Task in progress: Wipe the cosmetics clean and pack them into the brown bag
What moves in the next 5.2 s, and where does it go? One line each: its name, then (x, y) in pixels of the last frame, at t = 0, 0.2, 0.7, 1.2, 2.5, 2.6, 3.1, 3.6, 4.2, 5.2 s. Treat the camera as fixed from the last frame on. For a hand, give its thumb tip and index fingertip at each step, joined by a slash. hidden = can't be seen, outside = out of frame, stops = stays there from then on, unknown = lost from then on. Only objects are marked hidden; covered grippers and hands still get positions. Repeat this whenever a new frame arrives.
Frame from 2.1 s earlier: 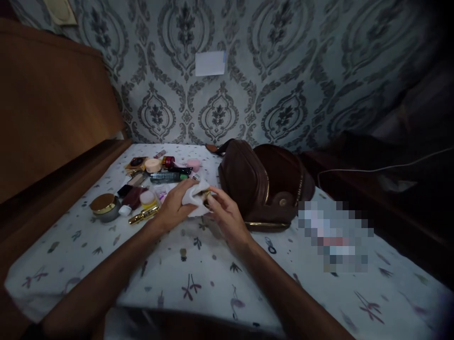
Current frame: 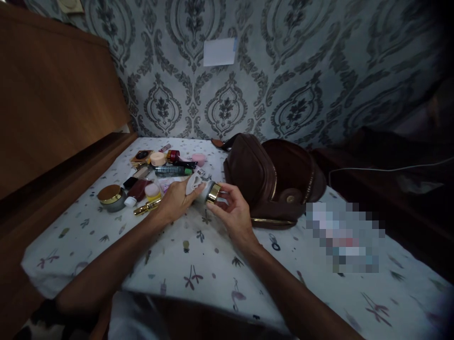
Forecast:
white wipe: (194, 182) (192, 181) (192, 183) (201, 189) (205, 186) (206, 190) (203, 192) (203, 190) (206, 191) (198, 184)
small frosted jar with gold lid: (209, 192) (207, 193) (211, 196) (215, 197) (216, 190) (217, 189) (219, 193) (333, 135) (276, 156) hidden
left hand: (204, 183)/(200, 190) (201, 180)/(196, 189) (203, 181)/(201, 192) (212, 193)/(211, 189) (215, 198)/(212, 178) (219, 207)/(211, 175) (214, 208)/(210, 179) (206, 196)/(202, 193) (211, 197)/(204, 202) (208, 187)/(201, 194)
right hand: (206, 203)/(216, 187) (206, 205)/(215, 187) (202, 206)/(213, 184) (204, 205)/(213, 186) (217, 193)/(213, 190) (219, 191)/(214, 191) (223, 195)/(223, 186) (319, 144)/(335, 135) (263, 164)/(273, 159) unknown

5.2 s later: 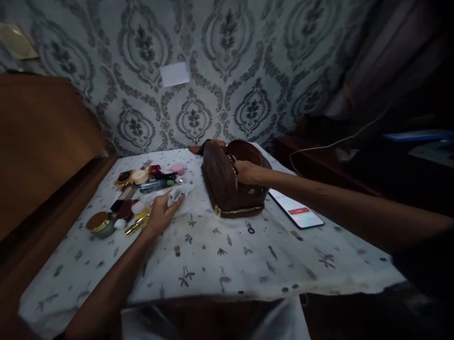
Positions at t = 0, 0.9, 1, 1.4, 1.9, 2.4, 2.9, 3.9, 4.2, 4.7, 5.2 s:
white wipe: (175, 195) (105, 215) (106, 214) (82, 217) (149, 199) (188, 189) (184, 196) (174, 189) (173, 189) (172, 189) (186, 200)
wide frosted jar with gold lid: (100, 225) (99, 224) (98, 224) (98, 224) (160, 211) (188, 199) (185, 204) (188, 194) (184, 198) (184, 203) (190, 211)
left hand: (183, 196)/(180, 203) (113, 215)/(110, 210) (112, 215)/(108, 213) (93, 210)/(94, 212) (157, 195)/(160, 194) (184, 199)/(193, 185) (180, 194)/(188, 192) (181, 197)/(176, 188) (181, 195)/(182, 189) (174, 191)/(180, 192) (183, 203)/(191, 193)

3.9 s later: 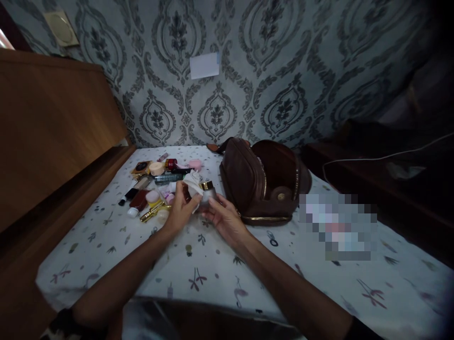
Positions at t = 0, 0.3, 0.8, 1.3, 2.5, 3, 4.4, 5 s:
white wipe: (193, 184) (192, 184) (191, 184) (205, 197) hidden (191, 186) (181, 194) (183, 192)
wide frosted jar with gold lid: (207, 192) (203, 195) (202, 201) (208, 210) (203, 204) (207, 198) (206, 207) (209, 204)
left hand: (201, 193)/(195, 184) (201, 191)/(201, 186) (194, 186)/(198, 188) (204, 200)/(211, 191) unknown
right hand: (208, 198)/(209, 195) (208, 197)/(201, 201) (206, 200)/(205, 197) (212, 195)/(214, 192) (211, 194)/(204, 192) (217, 191)/(211, 187) (216, 190)/(203, 195) (218, 188)/(209, 189)

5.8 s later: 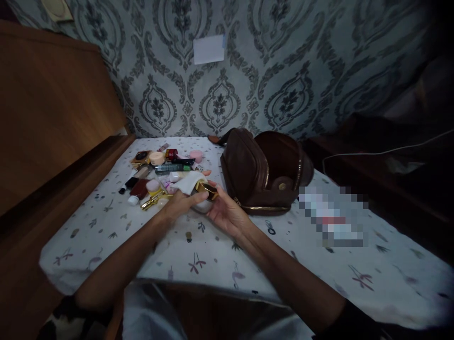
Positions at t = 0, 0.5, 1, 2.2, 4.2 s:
white wipe: (189, 183) (191, 183) (193, 182) (209, 205) (208, 217)
wide frosted jar with gold lid: (205, 197) (209, 192) (212, 183) (259, 163) hidden
right hand: (213, 184)/(206, 181) (203, 194)/(204, 185) (218, 178)/(207, 182) (249, 171)/(269, 145) unknown

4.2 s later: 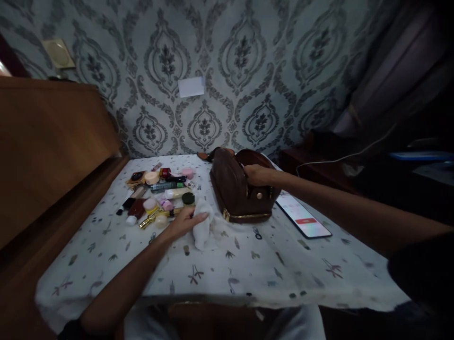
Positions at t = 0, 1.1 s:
white wipe: (201, 230) (171, 224)
left hand: (208, 215)/(205, 222) (161, 224)/(161, 225)

